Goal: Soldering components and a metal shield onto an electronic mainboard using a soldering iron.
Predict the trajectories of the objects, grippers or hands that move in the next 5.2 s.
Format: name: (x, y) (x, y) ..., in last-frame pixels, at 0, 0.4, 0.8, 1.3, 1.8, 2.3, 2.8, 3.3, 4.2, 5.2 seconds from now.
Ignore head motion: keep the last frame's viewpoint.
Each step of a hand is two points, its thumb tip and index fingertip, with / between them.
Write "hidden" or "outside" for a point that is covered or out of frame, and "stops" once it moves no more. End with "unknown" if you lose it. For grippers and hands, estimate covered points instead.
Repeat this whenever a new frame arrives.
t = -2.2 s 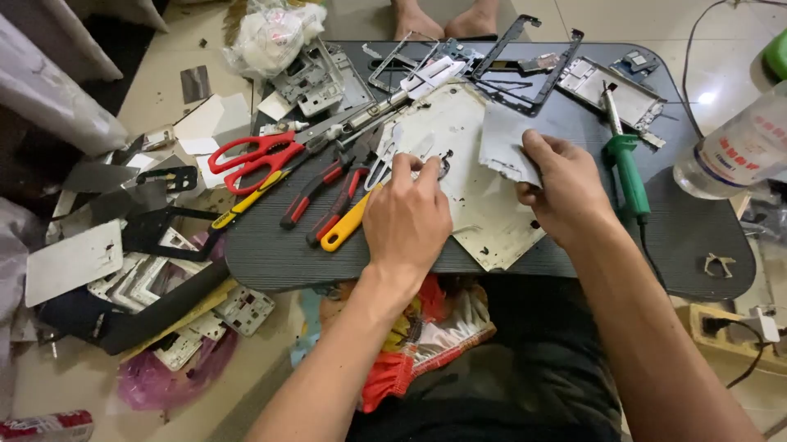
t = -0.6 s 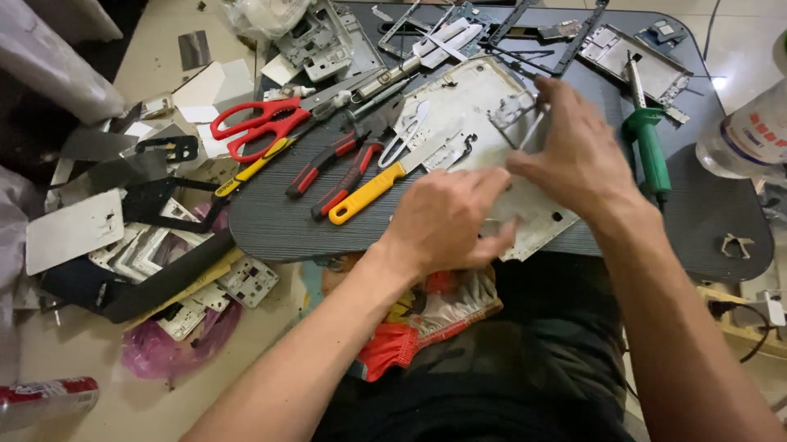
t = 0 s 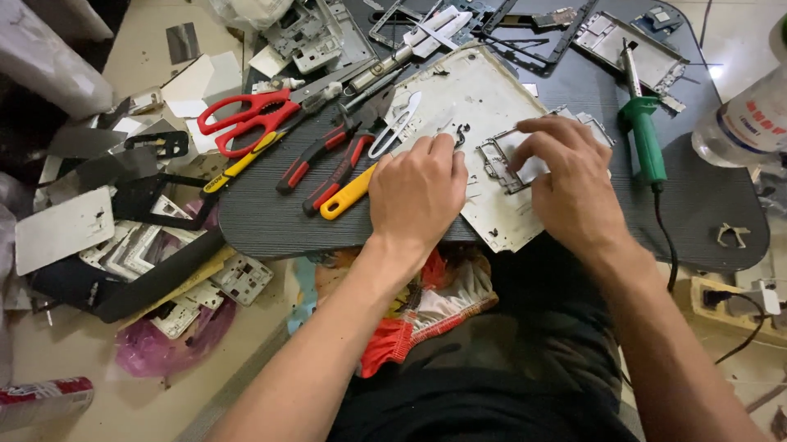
thin gray metal phone frame plate: (521, 150) (533, 141) (533, 126) (533, 126) (533, 126) (531, 128) (582, 82) (600, 79) (598, 80) (594, 86)
green-handled soldering iron: (639, 110) (639, 110) (639, 110) (641, 109) (450, 112) (434, 120) (470, 142) (480, 152) (480, 153) (486, 158)
left hand: (460, 154)/(449, 151) (454, 150)/(443, 154) (456, 149)/(442, 144) (452, 143)/(434, 143) (472, 132)/(474, 162) (441, 144)/(439, 161) (468, 159)/(476, 170) (477, 163)/(477, 173) (479, 165)/(476, 190) (488, 180)/(465, 199)
right hand: (554, 182)/(514, 171) (530, 170)/(534, 159) (549, 145)/(559, 130) (627, 130)/(641, 150) (479, 175)/(460, 172) (527, 132)/(590, 151) (607, 88)/(602, 96) (619, 97)/(629, 99) (618, 99)/(626, 99) (614, 101)/(623, 100)

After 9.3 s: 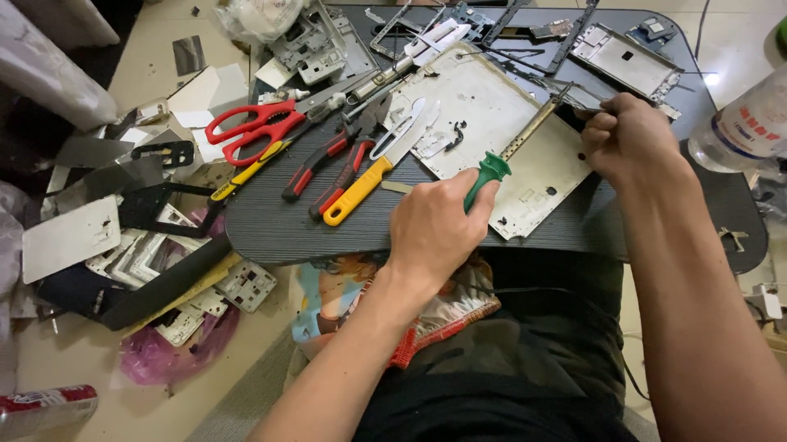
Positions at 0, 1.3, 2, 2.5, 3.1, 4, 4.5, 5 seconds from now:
green-handled soldering iron: (493, 167) (495, 170) (476, 154) (487, 167) stops
left hand: (492, 189)/(471, 208) (495, 193)/(474, 213) (477, 172)/(481, 191) (487, 182)/(476, 177) (490, 190)/(467, 216) (488, 187)/(468, 211) (489, 190)/(467, 212) (488, 189)/(472, 206)

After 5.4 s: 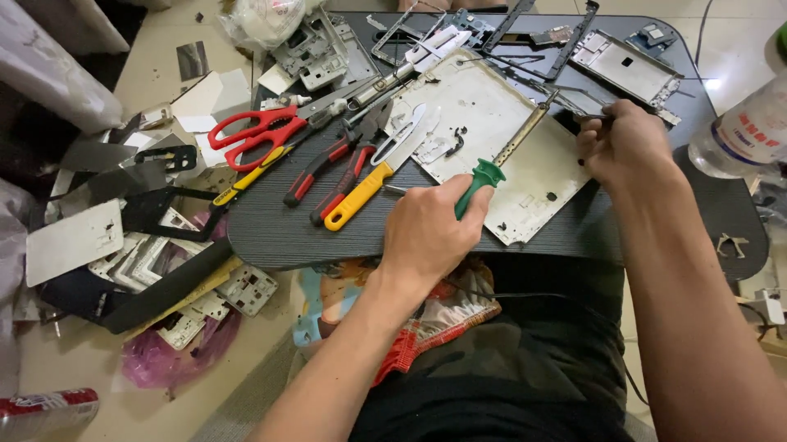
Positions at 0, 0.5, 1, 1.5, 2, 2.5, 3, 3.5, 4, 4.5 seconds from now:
thin gray metal phone frame plate: (588, 104) (588, 106) (588, 104) (589, 105) (585, 79) (599, 104) (587, 96) (577, 109) (582, 107) (588, 108)
green-handled soldering iron: (487, 173) (488, 173) (486, 173) (486, 172) (455, 144) (468, 157) (469, 160) (491, 181) (494, 185) (497, 188)
left hand: (486, 194)/(464, 218) (489, 195)/(469, 212) (487, 194)/(470, 206) (486, 194)/(468, 214) (453, 157)/(465, 175) (467, 171)/(473, 184) (469, 174)/(465, 174) (488, 197)/(482, 206) (491, 203)/(471, 226) (494, 207)/(471, 228)
right hand: (610, 113)/(613, 115) (608, 114)/(613, 115) (606, 114)/(612, 115) (607, 117)/(616, 117) (616, 88)/(611, 78) (709, 80)/(574, 83) (597, 89)/(586, 103) (586, 102)/(581, 108) (601, 97)/(596, 104) (601, 99)/(599, 103)

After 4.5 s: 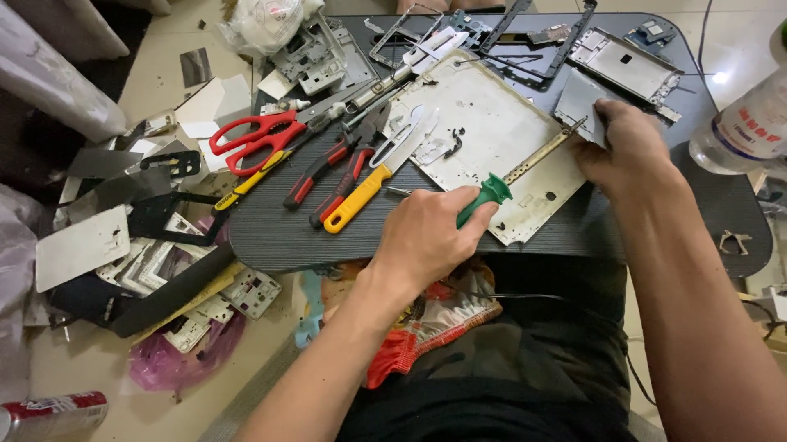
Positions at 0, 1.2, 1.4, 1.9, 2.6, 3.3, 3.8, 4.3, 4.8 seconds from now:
left hand: (492, 208)/(469, 229) (497, 210)/(471, 225) (497, 209)/(472, 223) (490, 205)/(477, 191) (489, 208)/(462, 229) (494, 210)/(467, 224) (487, 204)/(476, 194) (486, 206)/(467, 230) (484, 208)/(461, 233)

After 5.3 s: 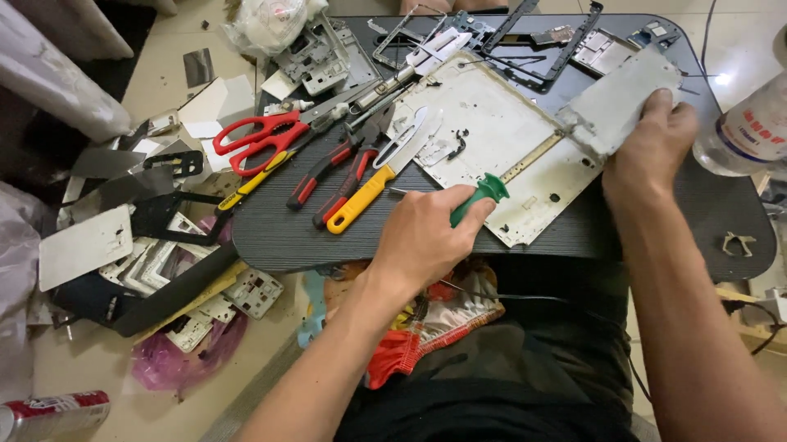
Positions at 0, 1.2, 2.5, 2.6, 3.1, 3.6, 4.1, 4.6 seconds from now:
thin gray metal phone frame plate: (619, 101) (602, 99) (601, 97) (601, 96) (600, 96) (594, 82) stops
green-handled soldering iron: (491, 188) (455, 149) (492, 186) (492, 186) (492, 189) (488, 178) (479, 173) (466, 162)
left hand: (490, 206)/(460, 230) (421, 193)/(471, 169) (484, 202)/(488, 200) (485, 202)/(490, 199) (480, 203)/(488, 204) (496, 206)/(484, 193) (476, 183)/(477, 185) (454, 160)/(460, 168)
right hand: (667, 94)/(654, 105) (636, 87)/(632, 97) (631, 87)/(631, 106) (631, 86)/(631, 104) (629, 85)/(630, 96) (577, 98)/(592, 101) (583, 94)/(604, 121) (582, 95)/(597, 115)

